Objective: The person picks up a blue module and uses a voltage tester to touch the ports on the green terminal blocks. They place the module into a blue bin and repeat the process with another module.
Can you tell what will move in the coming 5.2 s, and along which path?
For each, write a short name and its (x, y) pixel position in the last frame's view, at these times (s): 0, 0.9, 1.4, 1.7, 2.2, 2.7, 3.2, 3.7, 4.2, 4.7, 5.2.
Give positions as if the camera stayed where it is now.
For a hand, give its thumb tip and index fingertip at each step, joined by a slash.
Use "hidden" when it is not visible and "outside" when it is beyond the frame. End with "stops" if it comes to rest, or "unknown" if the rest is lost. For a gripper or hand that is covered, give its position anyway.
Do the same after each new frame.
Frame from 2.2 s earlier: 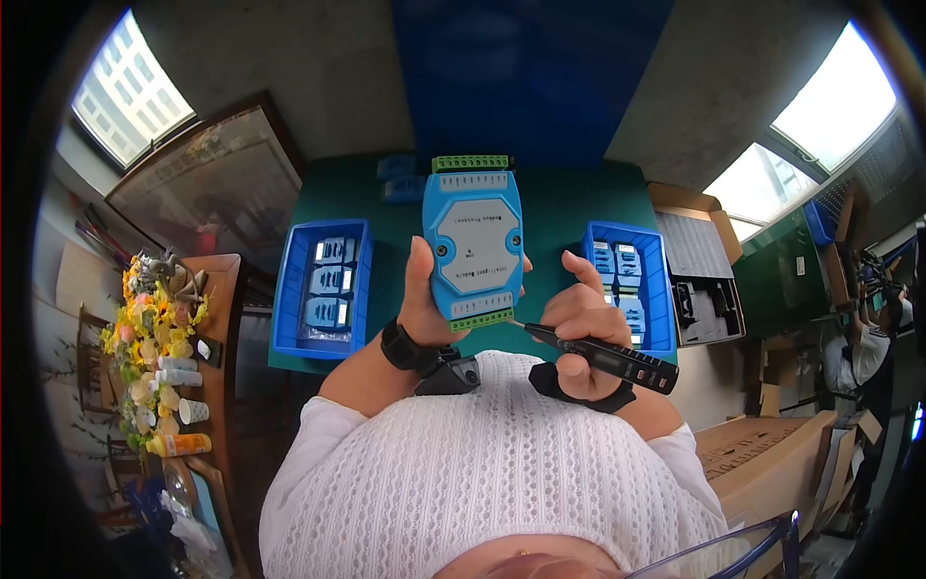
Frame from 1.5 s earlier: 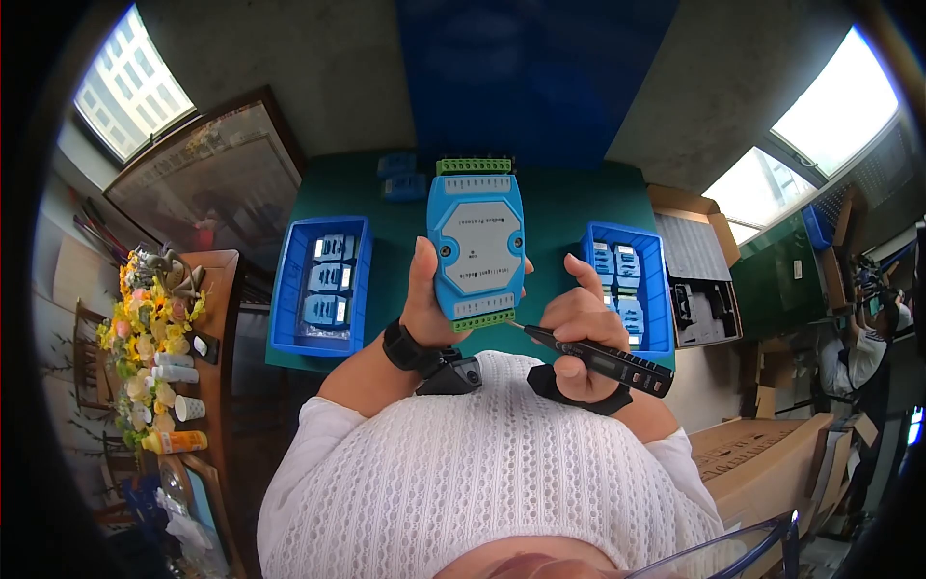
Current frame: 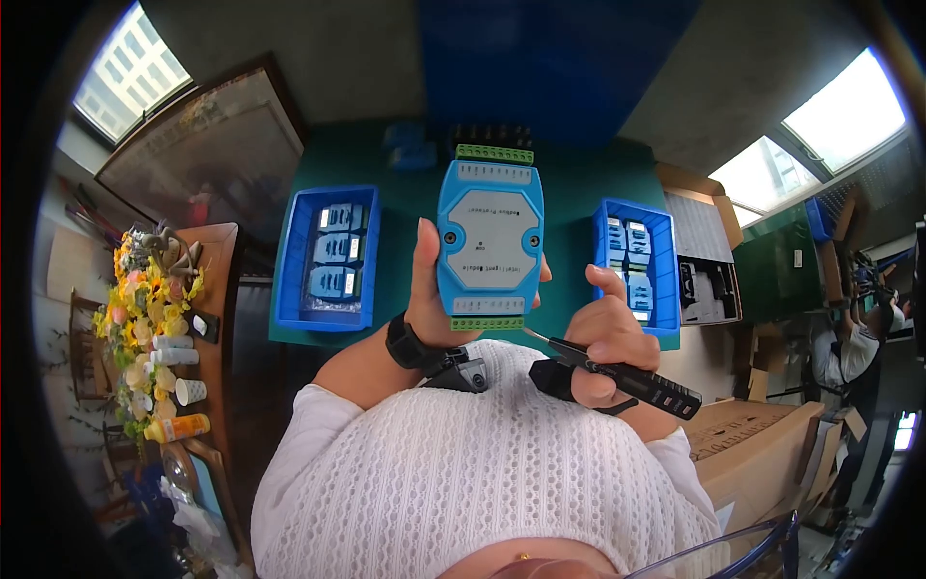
blue module with green terminal blocks: (491, 239) (412, 233) (410, 222) (411, 219) (407, 222) (409, 222) (414, 232) (436, 246) (464, 234) (470, 208) (475, 200)
black voltage tester pen: (619, 375) (499, 367) (468, 349) (456, 341) (445, 348) (436, 357) (445, 359) (490, 365) (578, 318) (574, 300) (563, 285)
left hand: (394, 222)/(526, 221) (326, 233)/(447, 214) (327, 214)/(445, 207) (329, 208)/(449, 203) (329, 213)/(445, 207) (344, 210)/(444, 208) (348, 217)/(451, 218) (372, 241)/(467, 229) (409, 218)/(492, 221) (417, 194)/(496, 194) (425, 188)/(500, 189)
right hand: (583, 399)/(589, 349) (434, 373)/(461, 333) (412, 345)/(434, 317) (403, 345)/(429, 309) (391, 341)/(413, 315) (382, 356)/(418, 324) (385, 355)/(425, 328) (425, 363)/(458, 339) (532, 318)/(558, 298) (536, 305)/(545, 275) (522, 281)/(536, 257)

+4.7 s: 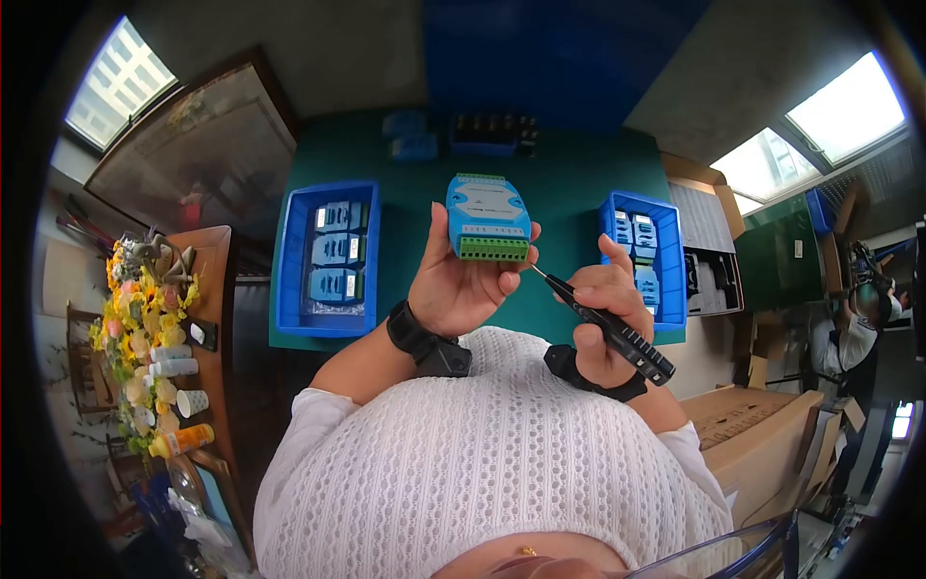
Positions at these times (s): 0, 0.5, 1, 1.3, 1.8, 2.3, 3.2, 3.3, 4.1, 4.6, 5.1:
blue module with green terminal blocks: (488, 217) (492, 208) (490, 213) (490, 217) (492, 220) (491, 222) (494, 225) (494, 224) (495, 228) (478, 226) (513, 283)
black voltage tester pen: (608, 324) (593, 305) (589, 315) (587, 324) (582, 332) (578, 339) (575, 346) (574, 348) (568, 355) (648, 302) (677, 270)
left hand: (430, 203)/(516, 202) (437, 194)/(519, 195) (437, 201)/(514, 198) (436, 205)/(514, 201) (438, 208)/(515, 206) (438, 213)/(515, 209) (438, 215)/(516, 210) (438, 215)/(517, 210) (437, 220)/(513, 210) (426, 225)/(508, 212) (495, 319)/(520, 254)
right hand: (569, 331)/(576, 296) (551, 301)/(565, 275) (537, 311)/(561, 281) (535, 319)/(562, 291) (528, 322)/(555, 296) (525, 330)/(550, 302) (519, 342)/(545, 311) (519, 343)/(545, 312) (514, 350)/(538, 322) (654, 309)/(627, 277) (684, 259)/(647, 259)

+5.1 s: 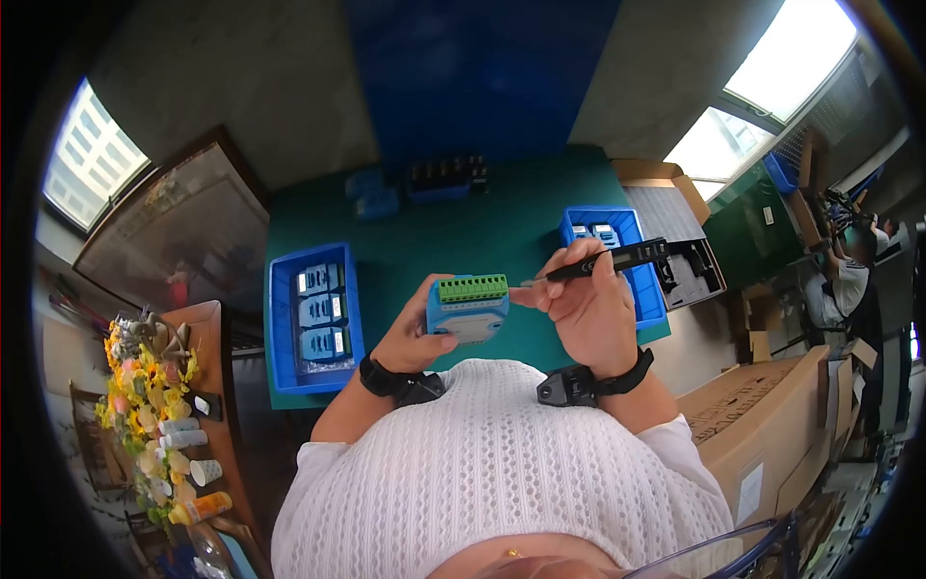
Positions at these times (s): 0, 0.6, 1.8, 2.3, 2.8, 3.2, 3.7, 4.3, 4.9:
blue module with green terminal blocks: (467, 307) (478, 321) hidden (481, 321) (482, 320) (481, 316) (481, 316) (483, 318) (451, 305)
black voltage tester pen: (605, 261) (620, 306) (618, 320) (619, 327) (615, 329) (610, 323) (616, 320) (610, 333) (760, 318)
left hand: (455, 340)/(471, 281) (480, 341)/(476, 301) unknown
right hand: (610, 249)/(573, 258) (606, 312)/(575, 299) (584, 330)/(567, 308) (585, 335)/(568, 313) (577, 340)/(562, 316) (578, 335)/(561, 311) (583, 327)/(565, 307) (569, 340)/(557, 317) (773, 305)/(762, 268)

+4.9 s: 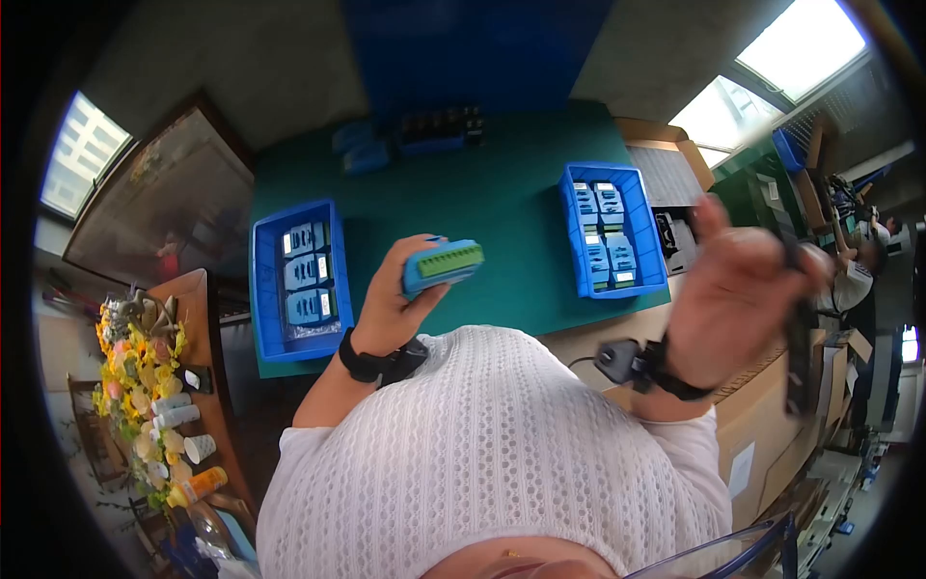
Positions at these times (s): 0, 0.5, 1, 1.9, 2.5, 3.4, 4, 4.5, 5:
blue module with green terminal blocks: (441, 266) (416, 259) (423, 269) (407, 295) (347, 322) (410, 305) (421, 298) (442, 251) (424, 279)
black voltage tester pen: (797, 311) hidden hidden hidden hidden hidden hidden (769, 278) (599, 303)
left hand: (443, 286)/(435, 246) (426, 282)/(406, 240) (433, 290)/(413, 245) (417, 317)/(396, 271) (358, 339)/(329, 299) (407, 309)/(400, 288) (424, 305)/(412, 282) (441, 271)/(428, 229) (433, 286)/(411, 265)

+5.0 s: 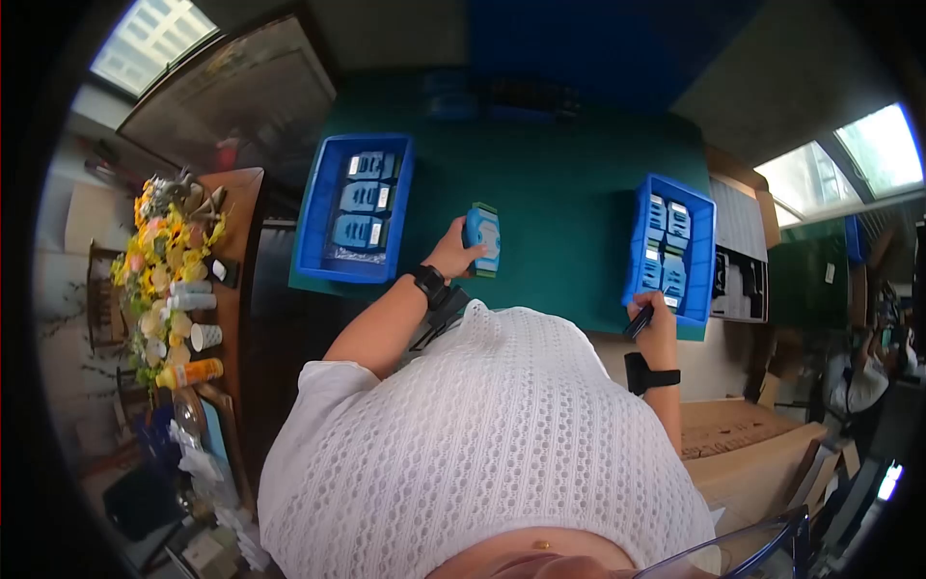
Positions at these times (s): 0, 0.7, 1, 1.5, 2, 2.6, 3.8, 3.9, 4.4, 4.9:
blue module with green terminal blocks: (482, 239) (366, 213) (347, 248) (359, 263) (359, 263) (349, 263) stops
black voltage tester pen: (641, 318) (590, 300) (600, 311) (630, 315) (688, 283) (676, 276) (731, 244) (723, 241) (593, 262) (689, 266)
blue module with green terminal blocks: (673, 278) (673, 278) (673, 278) (673, 278) (673, 278) (671, 284) (703, 219) (687, 213) (544, 190) (513, 200)
left hand: (488, 248)/(473, 222) (348, 235)/(355, 199) (320, 260)/(344, 240) (333, 270)/(357, 252) (337, 277)/(360, 251) (352, 251)/(348, 214) (442, 247)/(450, 210) (459, 248)/(471, 210) (522, 196)/(563, 187) (502, 194)/(513, 167)
right hand: (633, 304)/(642, 301) (576, 299)/(588, 291) (583, 308)/(596, 302) (617, 304)/(630, 301) (682, 279)/(693, 272) (680, 279)/(677, 270) (715, 236)/(723, 237) (704, 226)/(710, 229) (574, 236)/(583, 234) (690, 226)/(690, 220)

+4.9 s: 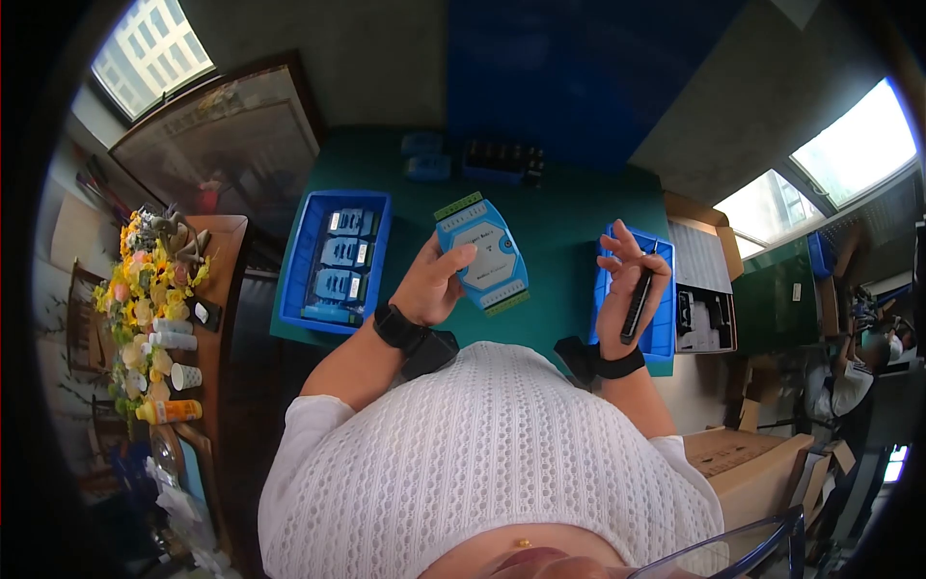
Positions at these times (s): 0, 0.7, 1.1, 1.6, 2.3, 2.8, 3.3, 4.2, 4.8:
black voltage tester pen: (638, 300) (642, 279) (636, 289) (642, 317) (643, 314) (645, 319) (626, 327) (624, 333) (627, 335)
blue module with green terminal blocks: (482, 253) (486, 266) (502, 287) (506, 298) stops
left hand: (472, 248)/(481, 225) (487, 276)/(488, 239) (490, 307)/(503, 276) (492, 321)/(511, 289) (493, 316)/(516, 284) (491, 316)/(513, 285) stops
right hand: (637, 264)/(636, 260) (651, 266)/(624, 268) (618, 283)/(600, 280) (604, 311)/(591, 303) (608, 307)/(593, 300) (602, 309)/(600, 301) (573, 313)/(576, 306) (583, 324)/(589, 312) (581, 330)/(589, 315)

